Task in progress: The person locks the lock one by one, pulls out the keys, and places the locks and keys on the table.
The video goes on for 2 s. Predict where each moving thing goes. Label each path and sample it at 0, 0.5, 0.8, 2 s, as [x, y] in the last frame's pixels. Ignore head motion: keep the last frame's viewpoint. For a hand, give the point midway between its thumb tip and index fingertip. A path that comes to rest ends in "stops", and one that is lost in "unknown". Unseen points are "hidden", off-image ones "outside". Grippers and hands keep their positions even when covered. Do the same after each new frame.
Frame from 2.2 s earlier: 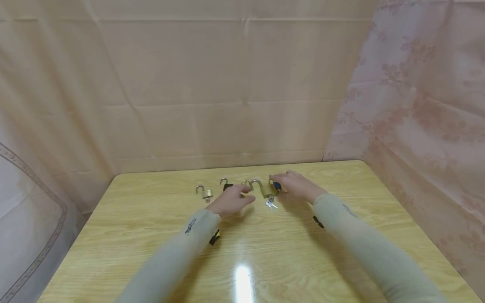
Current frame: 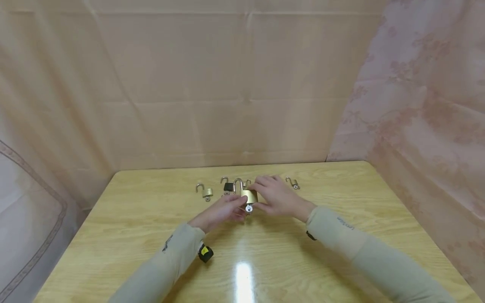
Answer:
large brass padlock: [249, 195] [245, 196] [242, 195] [240, 201]
bunch of silver keys: [249, 209] [244, 210] [240, 210] [227, 218]
left hand: [251, 201] [248, 202] [244, 200] [241, 206]
right hand: [250, 197] [247, 199] [245, 198] [239, 185]

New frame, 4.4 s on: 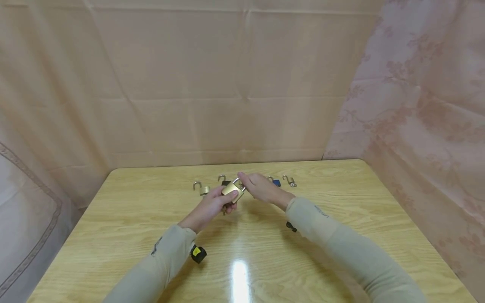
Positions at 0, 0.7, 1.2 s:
left hand: [239, 193] [236, 186] [231, 187]

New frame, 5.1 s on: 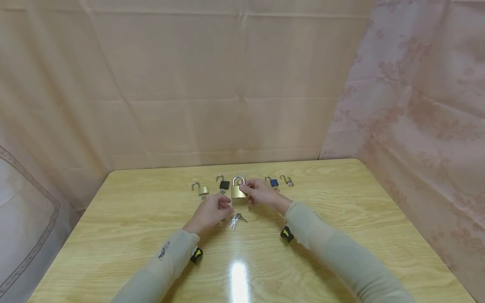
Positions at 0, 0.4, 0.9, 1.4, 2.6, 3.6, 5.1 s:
large brass padlock: [239, 190] [235, 197] [232, 199] [232, 199] [232, 203] stops
black padlock: [224, 184] [224, 184] [224, 184] [224, 184] [224, 184] [223, 183] [241, 179]
key on a metal ring: [222, 191] [222, 191] [222, 191] [222, 191] [222, 191] [222, 191] [240, 190]
left hand: [234, 207] [231, 201] [230, 204] [230, 203] [223, 194] [222, 190] [242, 182]
right hand: [241, 190] [236, 195] [235, 202] [237, 201] [235, 183] [226, 184] [243, 180]

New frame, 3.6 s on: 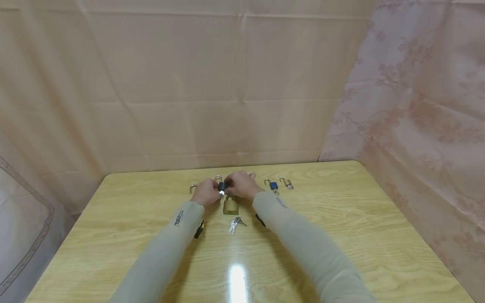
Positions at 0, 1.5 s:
black padlock: [222, 186] [240, 181]
key on a metal ring: [221, 194] [239, 193]
left hand: [221, 193] [242, 185]
right hand: [225, 187] [243, 183]

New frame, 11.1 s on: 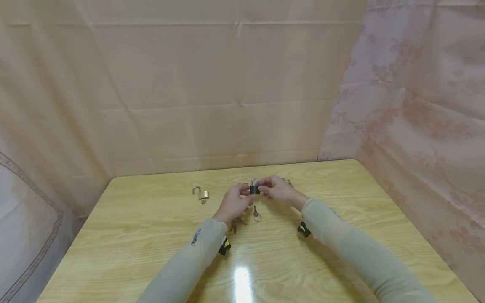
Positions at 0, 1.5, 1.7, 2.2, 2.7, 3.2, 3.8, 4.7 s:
black padlock: [255, 189] [254, 197] [254, 197] [255, 198] hidden hidden hidden hidden
left hand: [253, 192] [256, 201] [255, 200] [258, 194] [267, 189] [273, 187] [274, 193] [264, 185]
right hand: [259, 187] [259, 195] [259, 196] [269, 182] [279, 182] [276, 187] [273, 189] [267, 185]

